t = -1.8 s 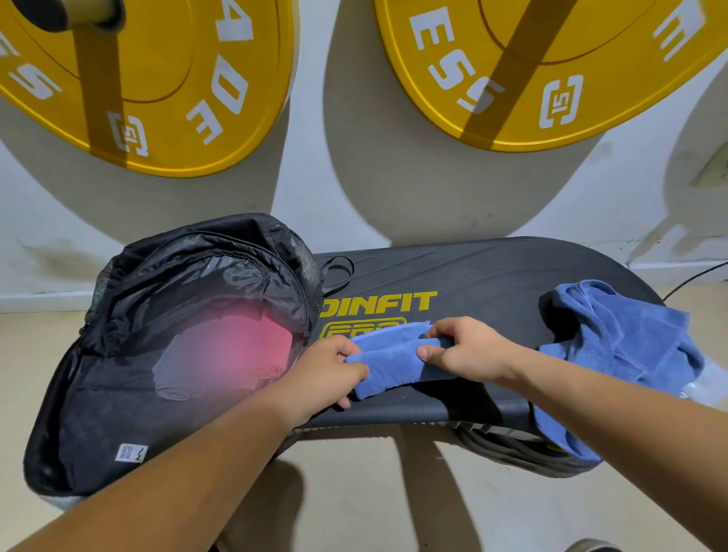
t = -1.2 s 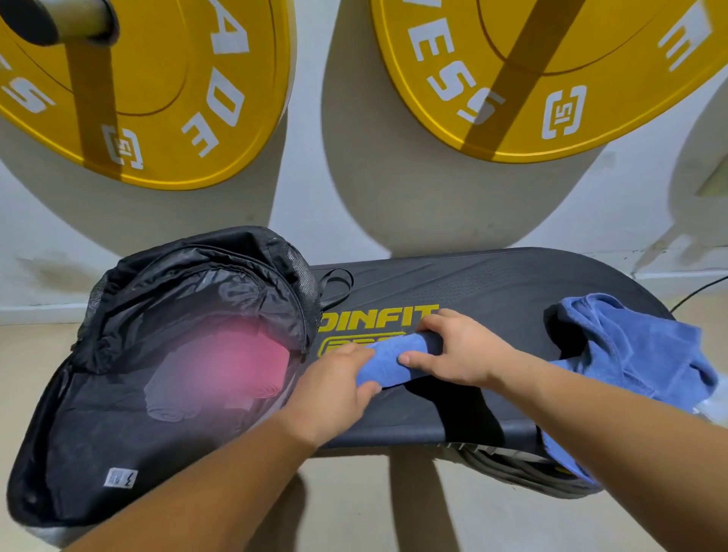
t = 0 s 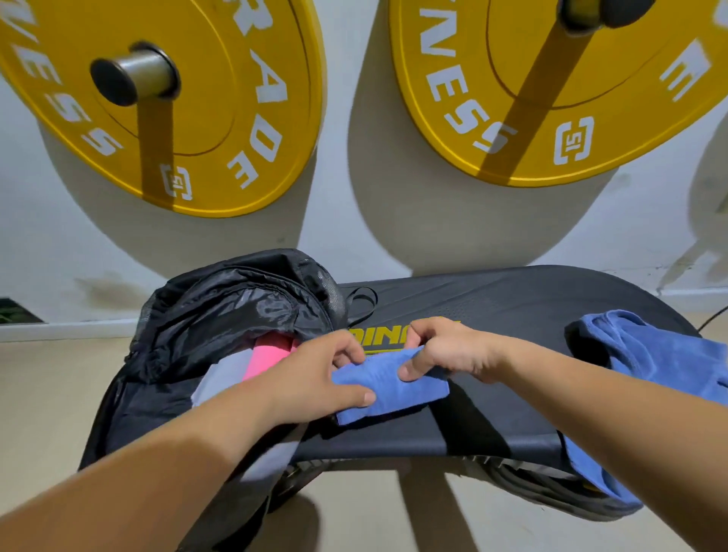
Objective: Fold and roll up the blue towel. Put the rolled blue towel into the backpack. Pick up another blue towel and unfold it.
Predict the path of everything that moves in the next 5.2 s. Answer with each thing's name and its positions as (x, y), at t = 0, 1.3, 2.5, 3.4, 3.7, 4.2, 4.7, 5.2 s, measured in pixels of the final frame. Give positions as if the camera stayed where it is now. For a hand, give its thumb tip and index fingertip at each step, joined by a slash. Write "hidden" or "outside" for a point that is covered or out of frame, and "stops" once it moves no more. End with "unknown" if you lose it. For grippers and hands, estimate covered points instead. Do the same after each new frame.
blue towel: (390, 385) (176, 383) (178, 389) stops
blue towel: (648, 364) hidden (659, 416) (395, 492) outside (350, 521) (391, 431) (360, 442)
black and gray backpack: (216, 381) (227, 392) (215, 369) stops
left hand: (371, 399)/(365, 366) (162, 385)/(162, 400) (487, 363)/(491, 376) (410, 388)/(400, 378) (399, 425)/(383, 401) (355, 413)/(351, 393) (326, 382)/(269, 367) (363, 374)/(377, 375)
right hand: (404, 382)/(414, 357) (215, 307)/(227, 308) (608, 351)/(620, 362) (392, 376)/(423, 368) (423, 415)/(473, 385) (505, 310)/(532, 340) (610, 332)/(624, 359) (438, 354)/(438, 353)

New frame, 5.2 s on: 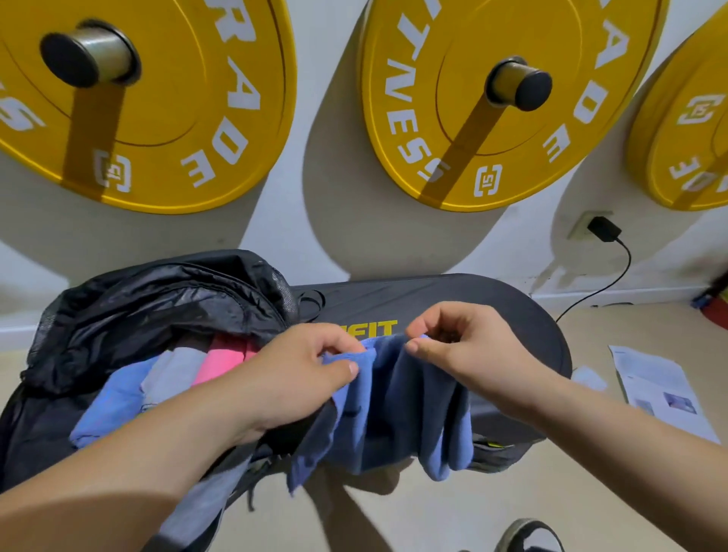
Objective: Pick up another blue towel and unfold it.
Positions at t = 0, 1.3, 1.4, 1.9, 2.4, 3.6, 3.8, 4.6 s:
blue towel: (387, 407) (377, 390) (385, 399) (379, 418) (379, 424) (357, 369) (364, 372) (372, 379)
left hand: (352, 364)/(366, 364) (337, 325)/(322, 334) (368, 329)/(360, 333) (387, 336)/(401, 332) (397, 349)/(400, 343) (303, 264)/(308, 274) (279, 267)/(284, 279) (291, 284)/(294, 295)
right hand: (412, 344)/(414, 343) (429, 315)/(440, 327) (413, 326)/(427, 334) (396, 334)/(401, 345) (411, 349)/(395, 357) (470, 364)/(471, 377) (478, 353)/(468, 354) (493, 378)/(491, 378)

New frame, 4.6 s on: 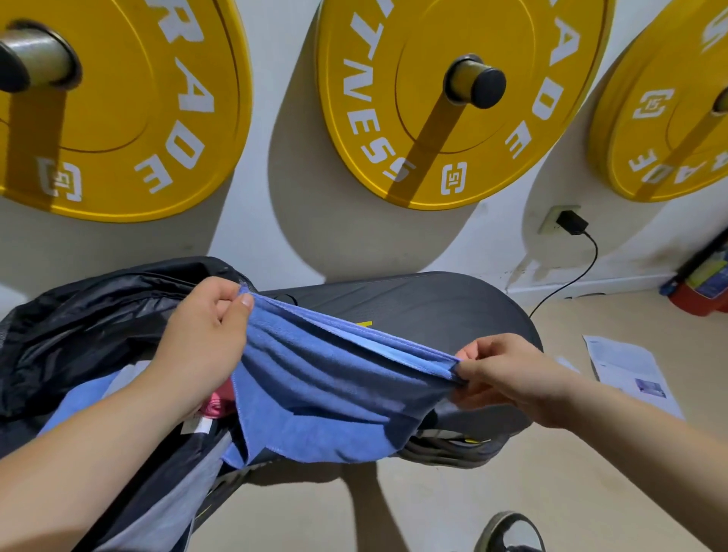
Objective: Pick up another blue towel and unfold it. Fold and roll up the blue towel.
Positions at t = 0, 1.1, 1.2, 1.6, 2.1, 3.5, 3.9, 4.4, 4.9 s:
blue towel: (336, 385) (338, 378) (337, 376) (343, 371) (360, 391) (376, 394) (373, 381) (374, 383) (373, 340)
left hand: (248, 291)/(252, 302) (242, 277)/(247, 286) (239, 277)/(243, 288) (236, 274)/(238, 285) (245, 284)/(250, 293) (271, 372)/(275, 380) (289, 338)/(294, 339) (307, 360)/(306, 353) (331, 270)/(332, 250)
right hand: (459, 376)/(457, 376) (471, 342)/(468, 328) (464, 369)/(459, 330) (468, 332)/(481, 338) (472, 299)/(489, 309) (467, 375)/(472, 382) (437, 342)/(440, 345) (420, 348)/(435, 348) (423, 357)/(435, 361)

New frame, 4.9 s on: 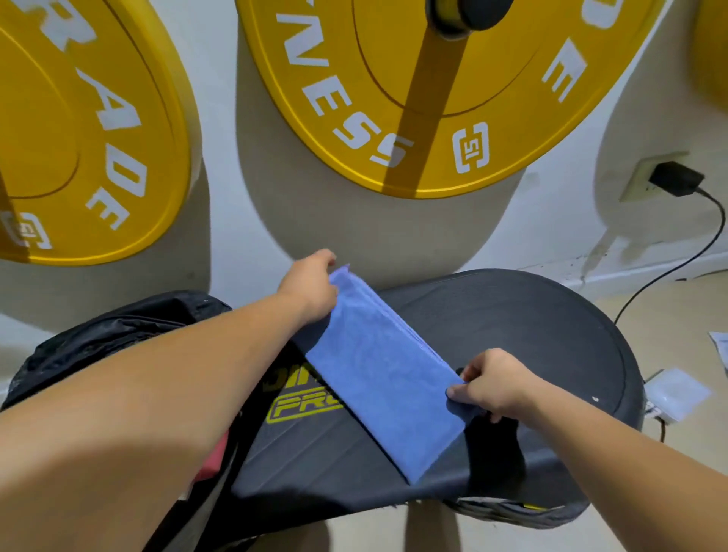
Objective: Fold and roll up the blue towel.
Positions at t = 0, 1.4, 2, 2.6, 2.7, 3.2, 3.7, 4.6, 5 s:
blue towel: (384, 373) (372, 397) (370, 393) (371, 390) (371, 390) (369, 386) (367, 382) (366, 406) (364, 400)
left hand: (329, 288)/(330, 263) (361, 489)/(361, 482) (340, 454)/(336, 458) (340, 490)/(349, 478) (339, 487)/(352, 476) (336, 453)/(347, 444) (331, 435)/(334, 434) (329, 461)/(345, 460) (329, 461)/(341, 459)
right hand: (452, 394)/(468, 400) (416, 514)/(417, 485) (419, 445)/(418, 439) (429, 463)/(435, 467) (429, 460)/(429, 462) (410, 429)/(407, 431) (403, 404)/(417, 401) (404, 435)/(411, 434) (401, 420)/(398, 403)

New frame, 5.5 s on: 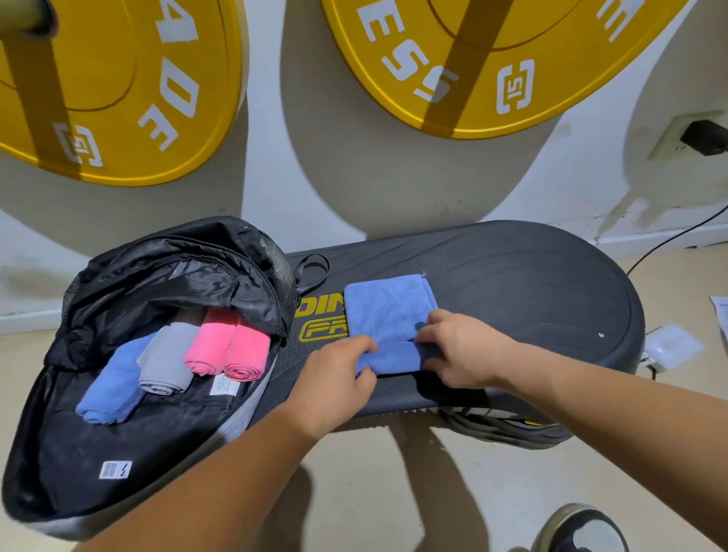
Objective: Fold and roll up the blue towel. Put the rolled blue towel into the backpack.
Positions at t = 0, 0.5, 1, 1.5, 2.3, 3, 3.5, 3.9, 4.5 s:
blue towel: (391, 326) (390, 336) (388, 339) (386, 342) (402, 347) (225, 370) (26, 381) (58, 417) (81, 372)
black and gray backpack: (157, 370) (157, 370) (157, 370) (157, 370) (157, 370) (157, 370) (150, 386) (176, 384) (168, 375)
left hand: (364, 368)/(373, 357) (358, 366)/(369, 368) (365, 371)/(370, 352) (354, 342)/(359, 324) (383, 367)/(361, 352) (183, 397)/(165, 366) (18, 400)/outside (28, 443)/(44, 417) (65, 374)/(59, 370)
right hand: (425, 359)/(423, 351) (422, 335)/(433, 334) (424, 352)/(425, 336) (408, 337)/(415, 316) (412, 323)/(414, 319) (242, 343)/(243, 336) (133, 313)/(145, 288) (137, 328)/(145, 307) (118, 297)/(130, 292)

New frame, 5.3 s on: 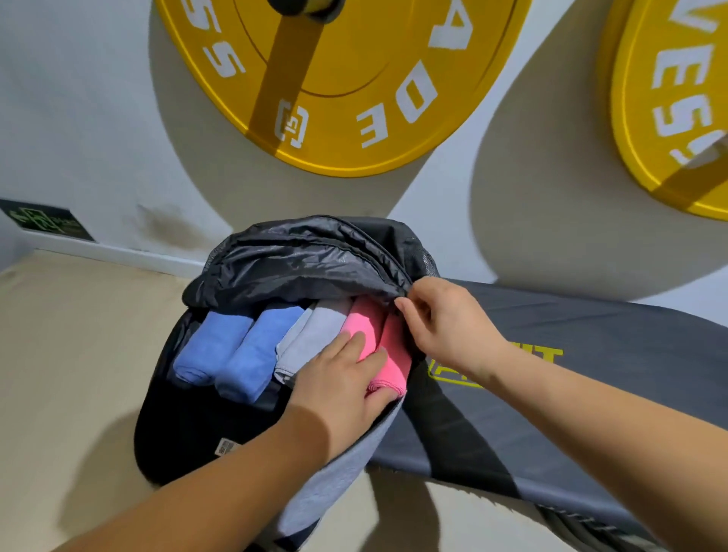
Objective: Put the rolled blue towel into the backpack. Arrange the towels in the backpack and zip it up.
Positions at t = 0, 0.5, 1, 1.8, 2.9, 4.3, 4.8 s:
blue towel: (257, 354) (257, 354) (262, 332) (269, 333) (272, 323) hidden hidden
blue towel: (213, 346) (213, 346) (213, 346) (209, 331) (240, 327) hidden hidden
rolled gray towel: (312, 338) (312, 338) (315, 335) (307, 320) (307, 320) hidden hidden
rolled pink towel: (363, 326) (359, 302) (344, 334) hidden hidden hidden hidden
rolled pink towel: (392, 359) (389, 322) hidden hidden hidden hidden hidden
black and gray backpack: (290, 370) (286, 368) (297, 370) (301, 365) (300, 356) (299, 366) (305, 355)
left hand: (391, 392)/(379, 367) (370, 346)/(368, 340) (317, 359)/(319, 329) (262, 364)/(258, 351) (242, 330)/(232, 322) (141, 365)/(144, 363) (177, 357)/(175, 360)
right hand: (401, 301)/(423, 317) (400, 285)/(416, 303) (338, 308)/(350, 294) (311, 291)/(322, 283) (297, 286)/(315, 290) (269, 407)/(282, 407) (250, 352)/(250, 328)

